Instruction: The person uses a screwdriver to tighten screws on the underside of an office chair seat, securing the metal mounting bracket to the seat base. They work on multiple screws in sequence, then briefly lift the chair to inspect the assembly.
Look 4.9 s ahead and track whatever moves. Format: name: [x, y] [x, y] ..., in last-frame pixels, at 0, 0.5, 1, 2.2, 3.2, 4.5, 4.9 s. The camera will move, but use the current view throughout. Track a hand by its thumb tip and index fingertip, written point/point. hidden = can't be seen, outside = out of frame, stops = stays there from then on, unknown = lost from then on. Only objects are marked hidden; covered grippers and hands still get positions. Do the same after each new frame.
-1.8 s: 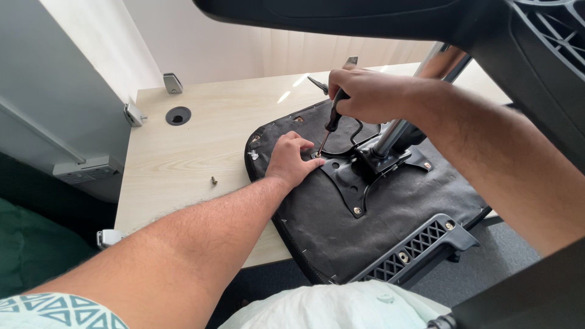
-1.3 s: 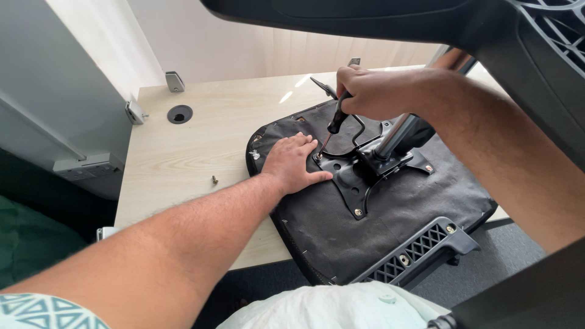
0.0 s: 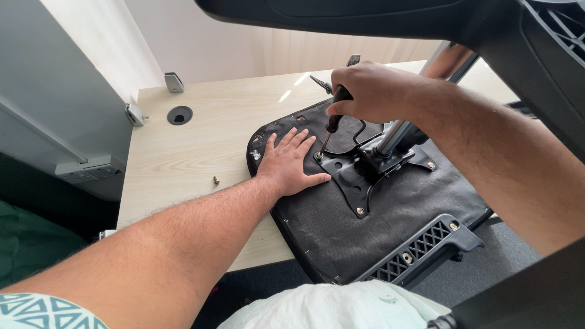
right hand: [330, 114]/[346, 97] [330, 95]/[352, 90] [330, 91]/[348, 91] [333, 97]/[347, 86] [346, 97]/[349, 89] [326, 117]/[339, 107] [345, 111]/[338, 106]

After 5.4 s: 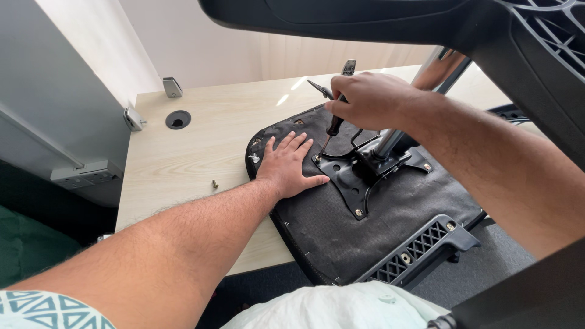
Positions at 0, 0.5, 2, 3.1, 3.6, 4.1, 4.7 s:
right hand: [329, 106]/[344, 103] [333, 102]/[351, 103] [321, 102]/[333, 96] [319, 104]/[352, 108] [327, 97]/[342, 91] [335, 95]/[343, 90] [324, 96]/[339, 93]

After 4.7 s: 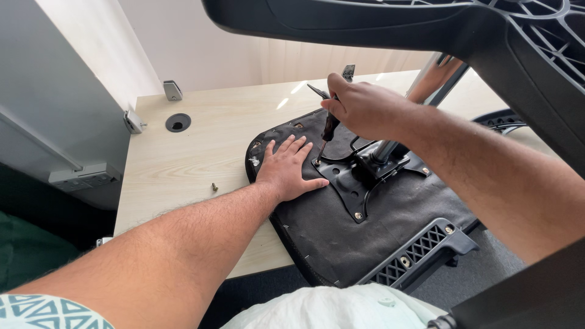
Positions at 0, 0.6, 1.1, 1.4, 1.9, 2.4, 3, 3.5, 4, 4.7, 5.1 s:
right hand: [323, 101]/[338, 99] [329, 105]/[350, 105] [332, 99]/[355, 107] [329, 97]/[337, 100] [330, 110]/[333, 107] [330, 110]/[343, 108] [336, 108]/[326, 87] [330, 108]/[331, 104] [322, 119]/[322, 103] [327, 97]/[319, 91] [328, 103]/[336, 100]

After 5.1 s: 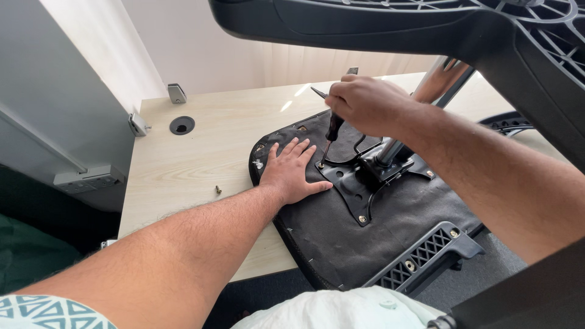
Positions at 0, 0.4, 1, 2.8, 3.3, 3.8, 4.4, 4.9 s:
right hand: [331, 106]/[339, 103] [330, 114]/[342, 108] [324, 112]/[311, 101] [337, 114]/[355, 119] [342, 107]/[350, 112] [333, 107]/[345, 107] [333, 104]/[328, 106] [335, 103]/[333, 103]

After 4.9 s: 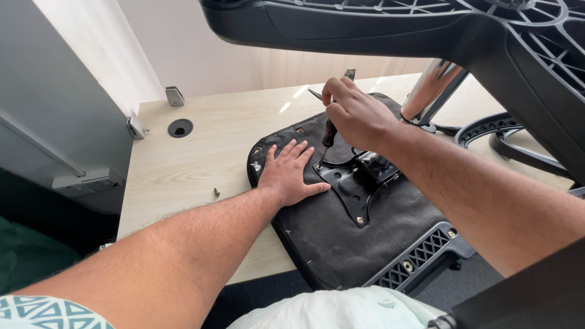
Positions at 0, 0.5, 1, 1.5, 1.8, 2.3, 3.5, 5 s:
right hand: [330, 104]/[327, 105] [312, 113]/[322, 109] [325, 122]/[331, 108] [326, 114]/[341, 111] [331, 116]/[334, 109] [326, 126]/[324, 118] [329, 125]/[360, 128] [326, 125]/[335, 114]

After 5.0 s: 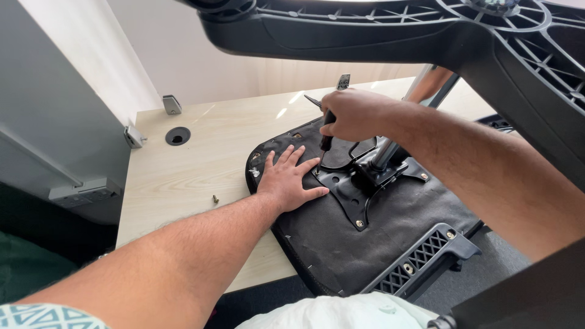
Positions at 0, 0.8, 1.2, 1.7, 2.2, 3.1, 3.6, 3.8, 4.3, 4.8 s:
black-handled screwdriver: [327, 137] [341, 156] [356, 178] [351, 201] [358, 202] [359, 209] [358, 215] [358, 214] [369, 220] [392, 217]
left hand: [329, 194]/[317, 160] [330, 196]/[317, 160] [326, 195]/[315, 162] [319, 200]/[315, 170] [317, 201]/[318, 174] [217, 209]/[213, 202] [222, 201]/[216, 199] [218, 197]/[217, 198] [304, 201]/[298, 203] [383, 225]/[374, 228]
right hand: [325, 133]/[333, 121] [345, 155]/[349, 145] [366, 187]/[368, 172] [365, 223]/[368, 210] [370, 224]/[372, 215] [367, 232]/[369, 225] [366, 239]/[371, 226] [366, 241]/[373, 228] [376, 248]/[382, 234] [388, 243]/[399, 239]

